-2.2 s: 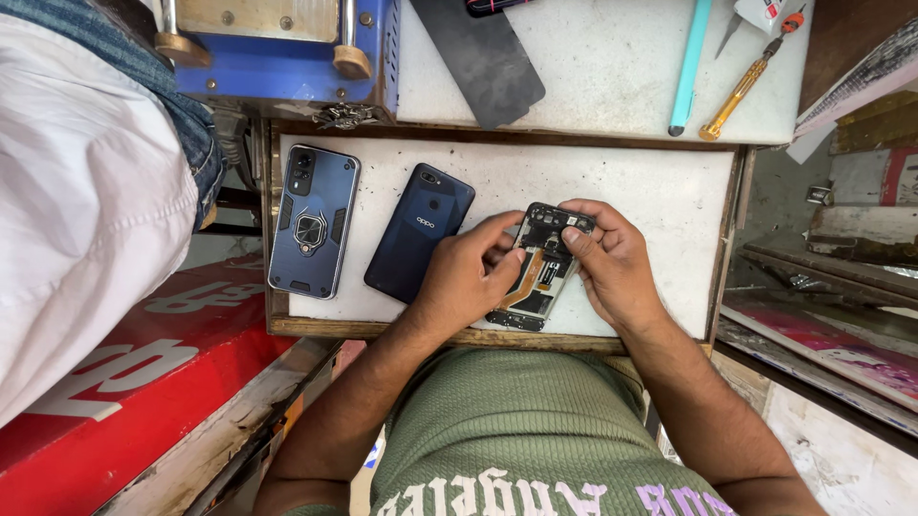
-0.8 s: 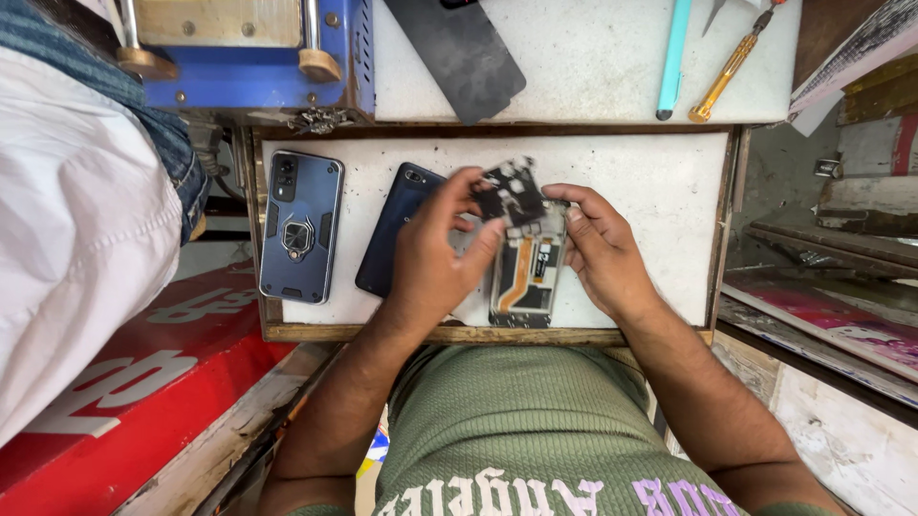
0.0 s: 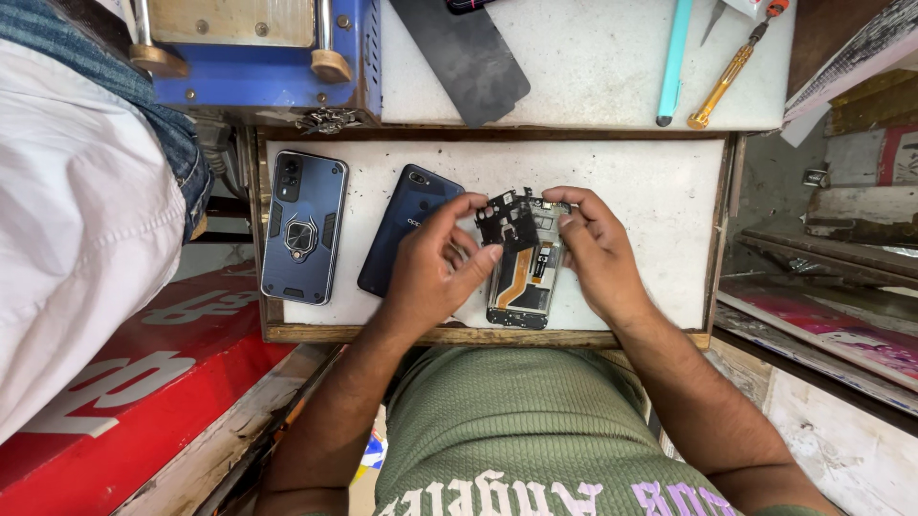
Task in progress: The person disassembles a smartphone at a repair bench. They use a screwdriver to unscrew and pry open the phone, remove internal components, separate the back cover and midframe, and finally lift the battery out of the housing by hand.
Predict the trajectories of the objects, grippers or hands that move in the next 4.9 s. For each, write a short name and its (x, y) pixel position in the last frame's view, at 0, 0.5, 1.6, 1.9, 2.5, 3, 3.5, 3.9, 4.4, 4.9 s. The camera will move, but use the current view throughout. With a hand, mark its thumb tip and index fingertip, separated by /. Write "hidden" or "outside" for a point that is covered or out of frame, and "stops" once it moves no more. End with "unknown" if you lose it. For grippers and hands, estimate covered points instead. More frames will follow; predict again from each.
black motherboard cover plate: (506, 222) (537, 218) (537, 226) (539, 226) (538, 225) (537, 226) (538, 225) stops
left hand: (498, 254)/(483, 200) (520, 242)/(521, 190) (515, 231)/(523, 200) (516, 229)/(522, 203) (516, 216)/(522, 208) (518, 211)/(521, 207) (515, 214)/(523, 207) (524, 208)/(527, 196) (518, 208)/(523, 203) (522, 221)/(521, 192)
right hand: (561, 221)/(546, 199) (579, 214)/(546, 192) stops

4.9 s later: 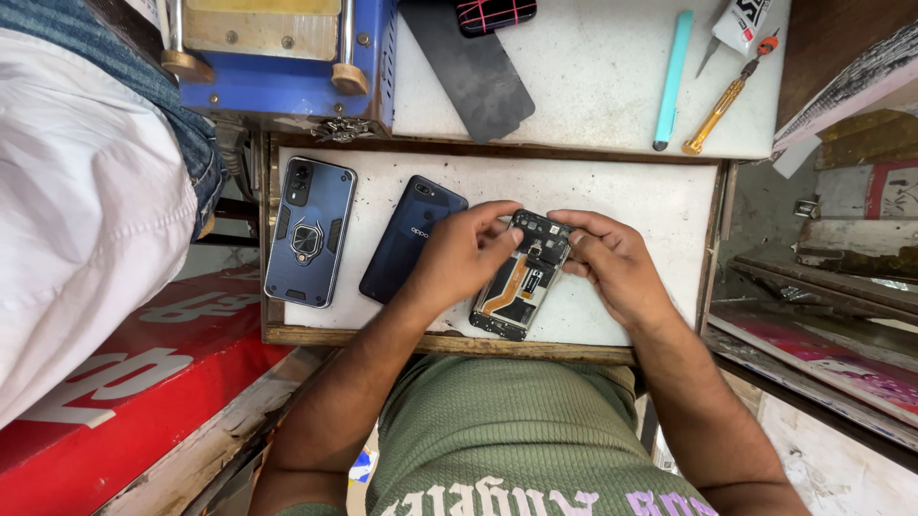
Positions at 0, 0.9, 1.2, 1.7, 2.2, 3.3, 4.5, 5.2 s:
smartphone body with black screen: (521, 275) (524, 264) (515, 256) (516, 265) (517, 269) (518, 271) (523, 265) (516, 256)
dark blue Oppo back cover: (412, 242) (412, 242) (412, 242) (412, 242) (412, 242) (518, 264) (521, 260) (518, 254)
left hand: (521, 237)/(521, 209) (530, 319)/(519, 265) (518, 284)/(509, 233) (528, 250)/(524, 208) (505, 242)/(515, 204) (523, 307)/(520, 252) (534, 304)/(535, 261) (516, 288)/(523, 250)
right hand: (573, 234)/(550, 217) (540, 259)/(538, 212) (537, 257)/(552, 205) (536, 260)/(551, 211) (551, 256)/(543, 220) (560, 265)/(562, 217) (555, 288)/(554, 232) (560, 256)/(544, 226)

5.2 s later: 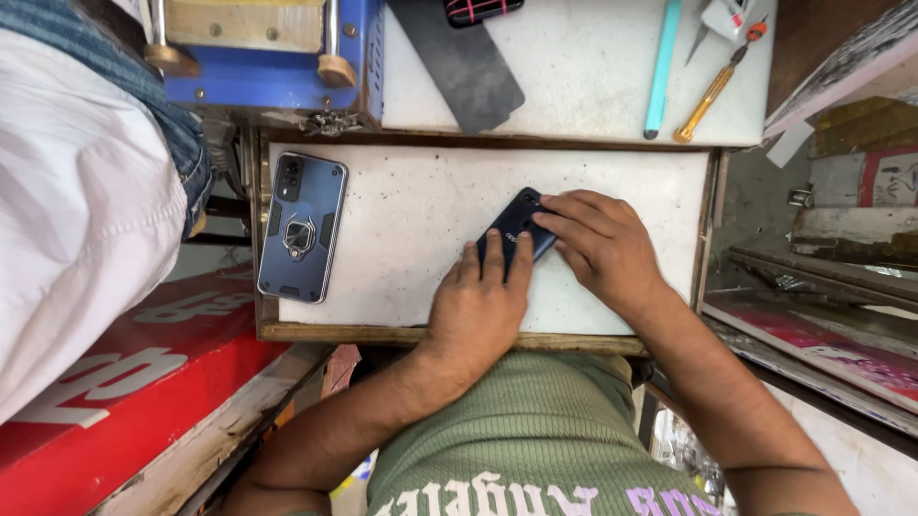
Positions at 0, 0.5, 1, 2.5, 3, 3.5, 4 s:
smartphone body with black screen: (511, 249) (494, 233) (487, 234) (529, 213) (521, 207) (542, 206) (514, 241)
dark blue Oppo back cover: (511, 245) (499, 228) (487, 231) (530, 209) (522, 199) (539, 186) (518, 237)
left hand: (511, 281)/(517, 242) (477, 245)/(489, 222) (467, 245)/(465, 222) (492, 218)/(495, 197) (561, 395)/(571, 357) (603, 385)/(620, 358) (510, 250)/(507, 230)
right hand: (555, 248)/(538, 218) (536, 229)/(527, 209) (530, 235)/(519, 211) (557, 218)/(556, 197) (543, 214)/(537, 193) (580, 212)/(575, 192) (546, 256)/(555, 210)

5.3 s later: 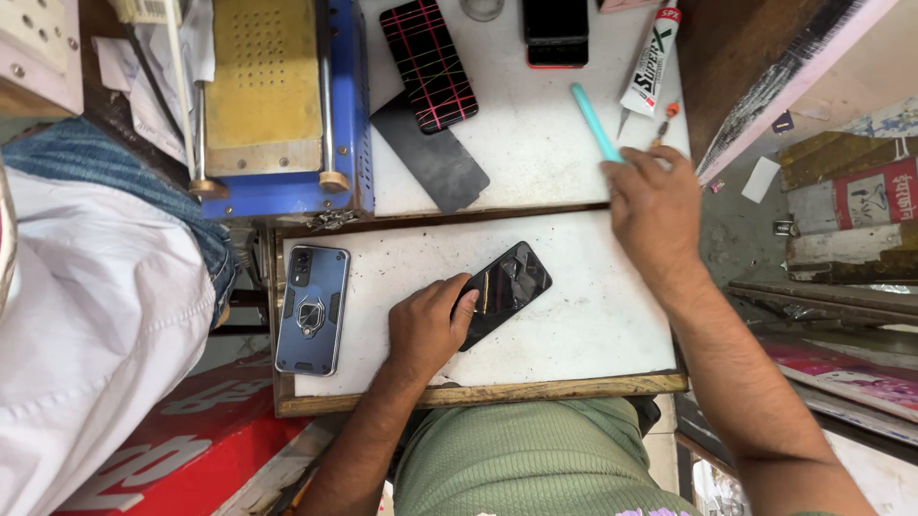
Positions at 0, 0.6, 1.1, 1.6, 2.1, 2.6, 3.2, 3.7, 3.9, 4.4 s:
smartphone body with black screen: (496, 295) (498, 295) (498, 295) (500, 295) (494, 295) (483, 299) (527, 286) (507, 286) (508, 284) (504, 279)
dark blue Oppo back cover: hidden hidden hidden hidden (494, 293) (482, 296) (527, 283) (507, 283) (508, 282) (503, 273)
teal stick tool: (600, 132) (647, 92) (621, 100) (629, 87) stops
gold screwdriver with red cap: (658, 139) (681, 103) (681, 102) (680, 102) (675, 134) stops
left hand: (476, 293)/(466, 276) (479, 293)/(469, 276) (479, 291)/(468, 275) (481, 293)/(472, 275) (474, 314)/(466, 291) (461, 310)/(455, 287) (488, 305)/(474, 275) (472, 299)/(470, 283) (472, 296)/(466, 279) (457, 288)/(445, 258)
right hand: (612, 183)/(609, 164) (630, 132)/(647, 125) (629, 141)/(606, 121) (624, 134)/(626, 110) (529, 291)/(521, 275) (513, 293)/(506, 276) (528, 290)/(521, 282) (541, 286)/(534, 271) (544, 288)/(537, 273) (538, 281)/(535, 268)

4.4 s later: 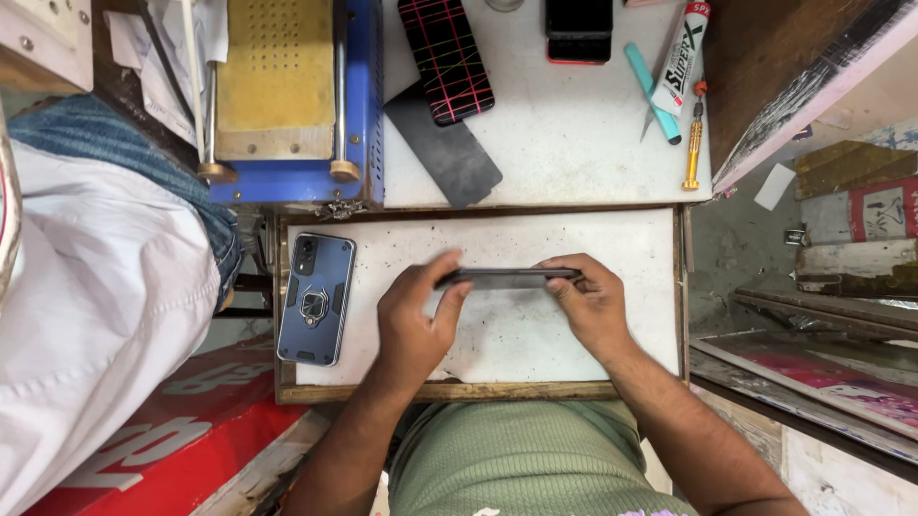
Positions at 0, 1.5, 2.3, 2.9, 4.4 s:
smartphone body with black screen: (511, 277) (496, 273) (496, 283) (509, 287) (524, 290)
left hand: (463, 284)/(453, 253) (476, 260)/(474, 241) (469, 272)/(473, 257) (480, 286)/(494, 274) (495, 301)/(498, 272)
right hand: (545, 280)/(543, 267) (509, 281)/(508, 257) (505, 301)/(510, 265) (521, 300)/(519, 274) (556, 293)/(552, 266)

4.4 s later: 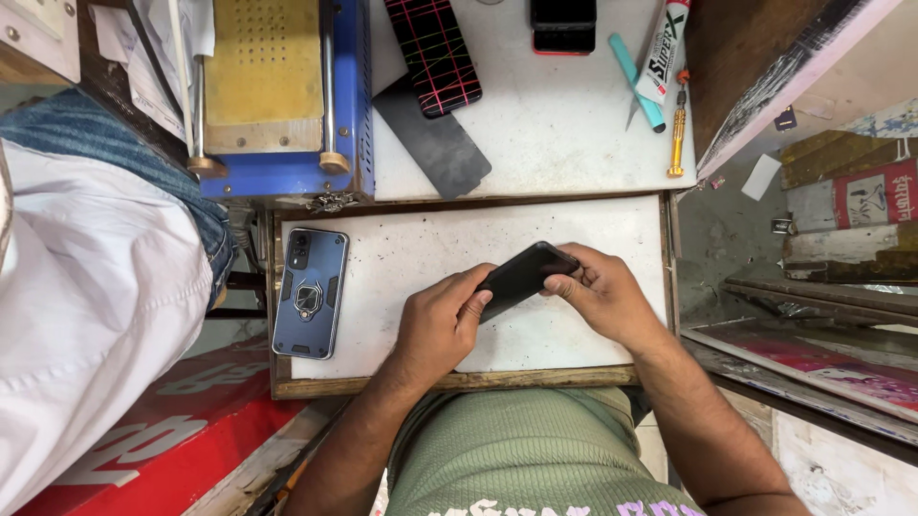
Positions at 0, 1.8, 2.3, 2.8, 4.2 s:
smartphone body with black screen: (516, 281) (480, 264) (443, 253) (419, 244) (417, 252)
left hand: (488, 292)/(490, 264) (467, 293)/(461, 268) (415, 284)/(428, 254) (417, 276)/(402, 240) (323, 211)/(312, 213)

